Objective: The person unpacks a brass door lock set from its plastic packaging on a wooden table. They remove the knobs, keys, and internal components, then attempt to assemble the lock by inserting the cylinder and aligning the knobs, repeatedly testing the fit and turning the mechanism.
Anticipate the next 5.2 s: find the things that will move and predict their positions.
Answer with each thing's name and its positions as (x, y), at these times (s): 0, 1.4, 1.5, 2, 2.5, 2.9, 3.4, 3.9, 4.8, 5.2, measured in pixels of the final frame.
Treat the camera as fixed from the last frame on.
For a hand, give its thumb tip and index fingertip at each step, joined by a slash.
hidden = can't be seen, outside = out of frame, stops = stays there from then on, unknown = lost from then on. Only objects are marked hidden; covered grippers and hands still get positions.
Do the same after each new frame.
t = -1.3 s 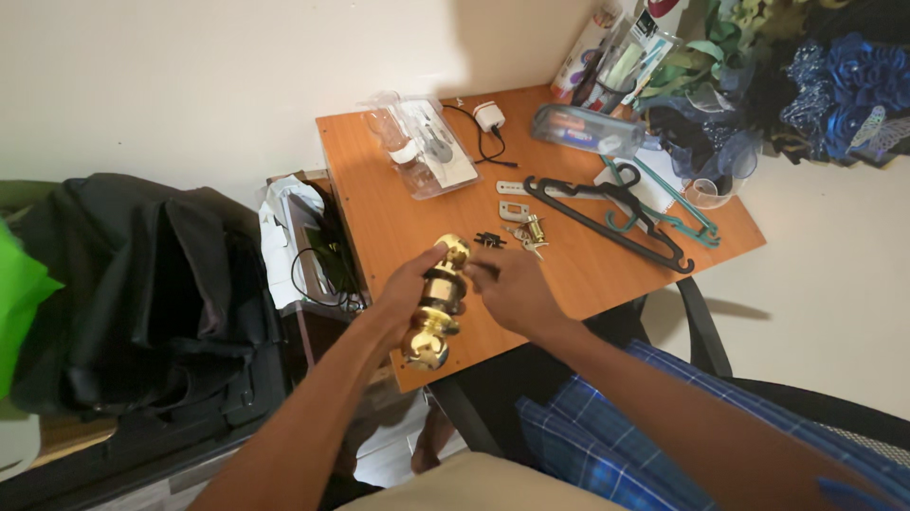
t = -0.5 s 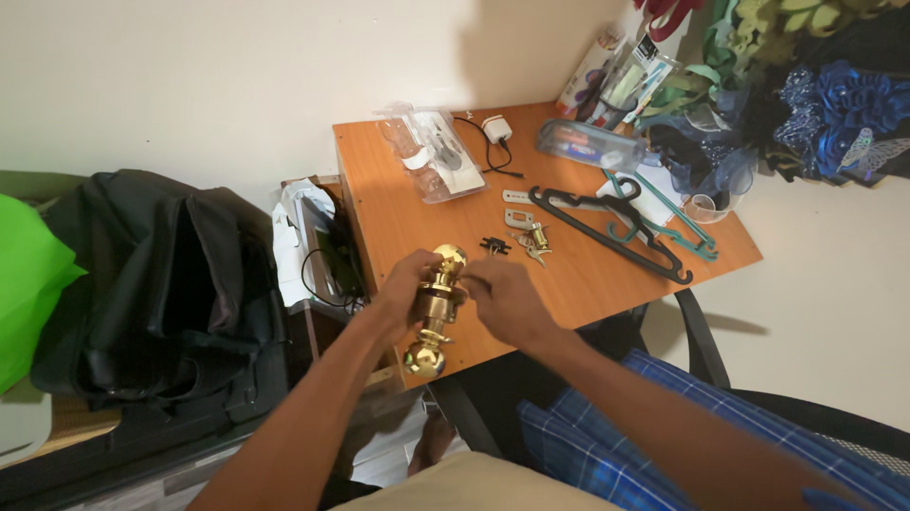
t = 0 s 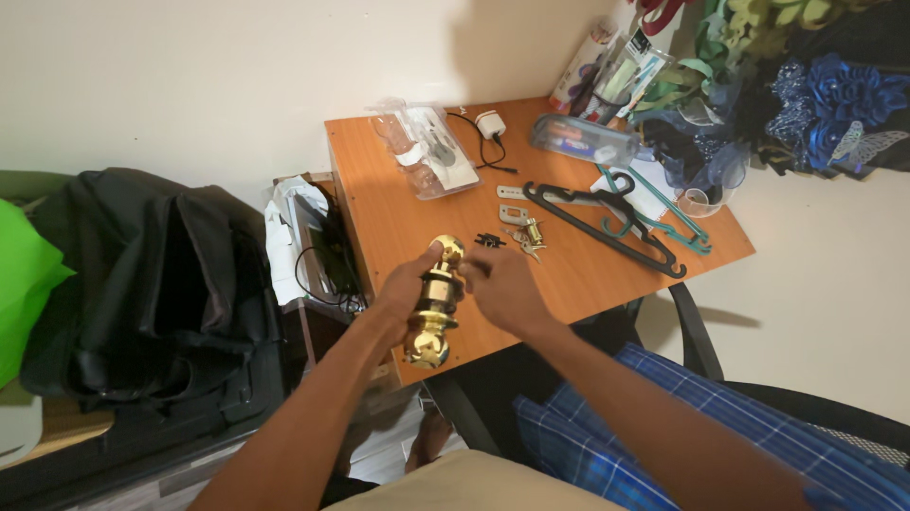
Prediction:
brass door knob lock set: (437, 298) (440, 291) (440, 290) (443, 277) (448, 259) (449, 251) (456, 227) (464, 188) (465, 178) (462, 179)
small metal pin tool: (464, 261) (465, 256) (466, 255) (471, 247) (474, 228) (475, 216) hidden hidden hidden hidden
left hand: (436, 246)/(458, 270) (440, 238)/(459, 264) (441, 239)/(459, 266) (446, 222)/(462, 250) (430, 186)/(465, 193) (435, 173)/(473, 200) (421, 153)/(469, 165) (425, 118)/(454, 140) (407, 97)/(468, 106) (429, 75)/(442, 89)
right hand: (464, 268)/(464, 273) (464, 259)/(465, 262) (465, 260)/(466, 262) (476, 251)/(473, 246) (482, 234)/(476, 229) (487, 222)/(482, 217) (501, 200)/(492, 193) (508, 203)/(499, 206) (499, 168)/(468, 172) (495, 161)/(481, 176)

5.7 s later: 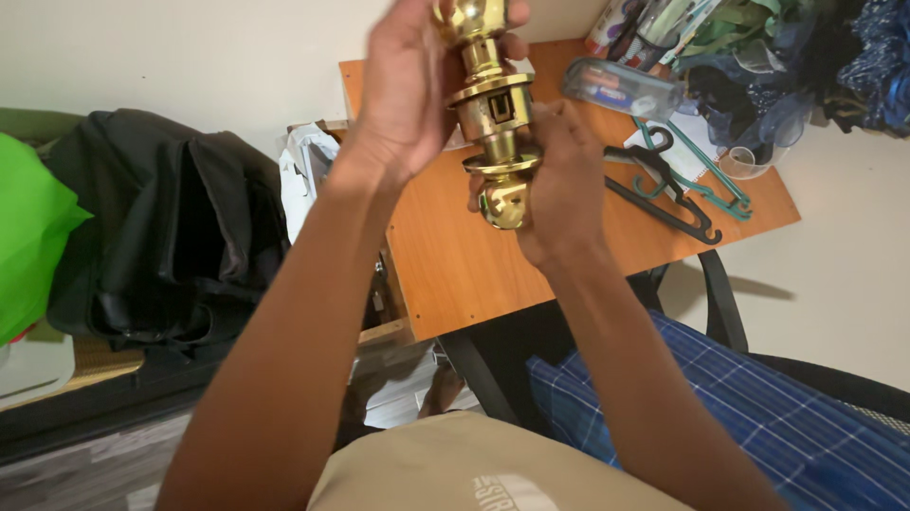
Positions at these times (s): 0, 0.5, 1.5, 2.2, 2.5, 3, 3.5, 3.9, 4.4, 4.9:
brass door knob lock set: (493, 114) (499, 105) (474, 114) (468, 173) (463, 203) (447, 248) (453, 226) (447, 229) (457, 246) (458, 226)
small metal pin tool: hidden hidden (518, 51) (486, 116) (476, 149) (477, 202) hidden hidden hidden (468, 198)
left hand: outside/(502, 2) outside/(511, 20) outside/(485, 39) (449, 65)/(468, 94) (451, 107)/(461, 133) (445, 160)/(463, 191) (442, 165)/(466, 185) (442, 171)/(463, 188) (459, 189)/(478, 208) (441, 167)/(462, 190)
right hand: (539, 104)/(521, 119) (543, 100)/(502, 109) (538, 61)/(537, 51) (486, 124)/(483, 108) (477, 158)/(473, 143) (468, 211)/(468, 204) (475, 192)/(476, 187) (469, 191)/(467, 191) (483, 217)/(491, 216) (469, 202)/(470, 199)

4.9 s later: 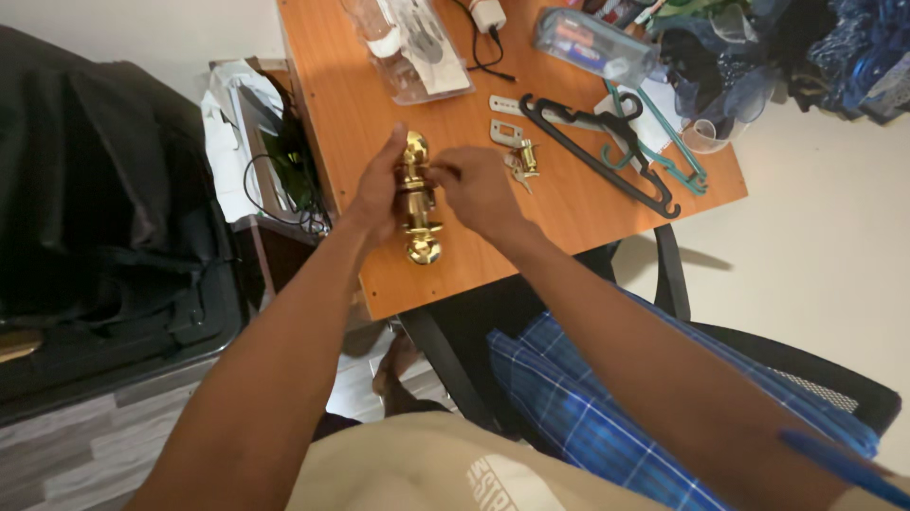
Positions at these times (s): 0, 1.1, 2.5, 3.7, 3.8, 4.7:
left hand: (398, 127)/(422, 156) (410, 126)/(430, 162) (424, 137)/(427, 153) (426, 142)/(445, 169) (427, 144)/(444, 169) (436, 140)/(446, 148)
right hand: (431, 173)/(432, 169) (437, 173)/(435, 169) (445, 180)/(446, 179) (445, 186)/(450, 192) (446, 186)/(450, 192) (449, 178)/(449, 178)

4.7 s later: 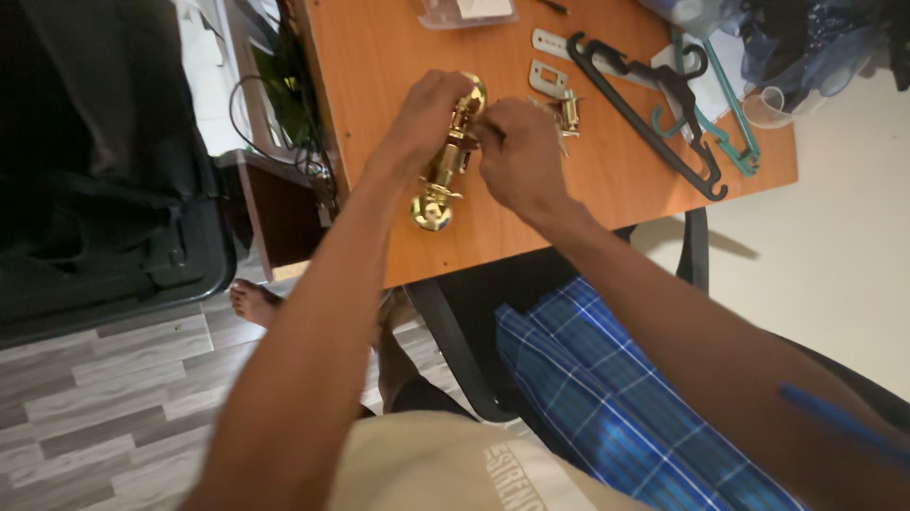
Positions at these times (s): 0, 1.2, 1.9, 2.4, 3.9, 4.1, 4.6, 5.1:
brass door knob lock set: (448, 156) (442, 135) (448, 128) (441, 130) (447, 129) (452, 128) (460, 118) (469, 128)
left hand: (466, 78)/(475, 91) (451, 38)/(479, 90) (447, 158)/(439, 113) (450, 146)/(426, 123) (462, 79)/(447, 68) (457, 64)/(437, 44) (445, 41)/(441, 47) (484, 7)/(459, 41)
right hand: (478, 129)/(478, 129) (498, 35)/(480, 91) (477, 70)/(477, 117) (474, 88)/(467, 138) (502, 109)/(498, 114) (502, 126)/(491, 122) (500, 121)/(473, 127) (479, 90)/(449, 93)

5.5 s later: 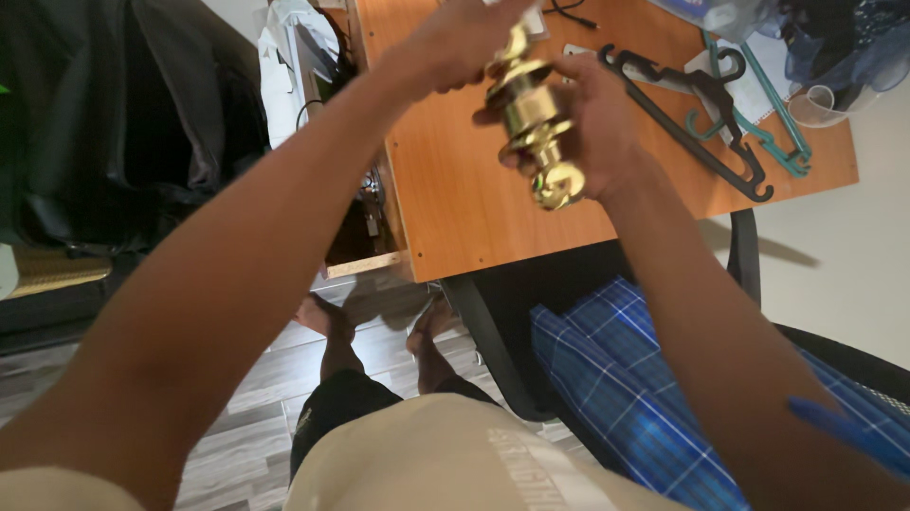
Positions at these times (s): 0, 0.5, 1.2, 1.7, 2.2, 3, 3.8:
brass door knob lock set: (532, 114) (545, 104) (560, 80) (548, 83) (546, 88) (539, 88) (555, 68)
left hand: (519, 0)/(506, 48) (518, 16)/(524, 52) outside/(505, 49) outside/(505, 44) outside/(541, 32) outside/(529, 29) outside/(509, 21)
right hand: (557, 61)/(501, 83) (578, 58)/(497, 83) outside/(521, 36) (591, 1)/(511, 50) (598, 1)/(506, 56) (596, 0)/(506, 47) outside/(524, 20)

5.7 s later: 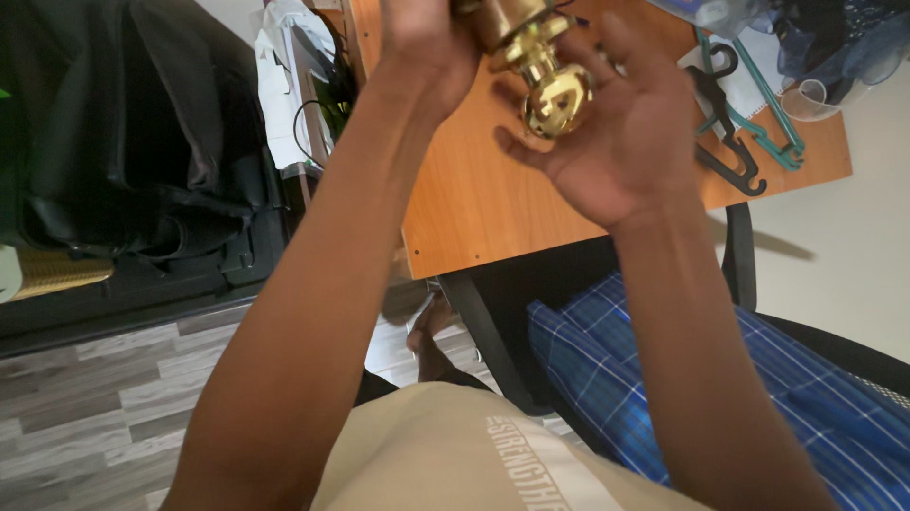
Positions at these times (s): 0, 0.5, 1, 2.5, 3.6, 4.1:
brass door knob lock set: hidden (555, 39) (597, 16) (477, 62) (517, 56) (535, 52)
right hand: (620, 36)/(548, 36) outside/(531, 11) outside/(539, 26) (513, 95)/(480, 101) (526, 87)/(541, 76) (499, 94)/(553, 52)

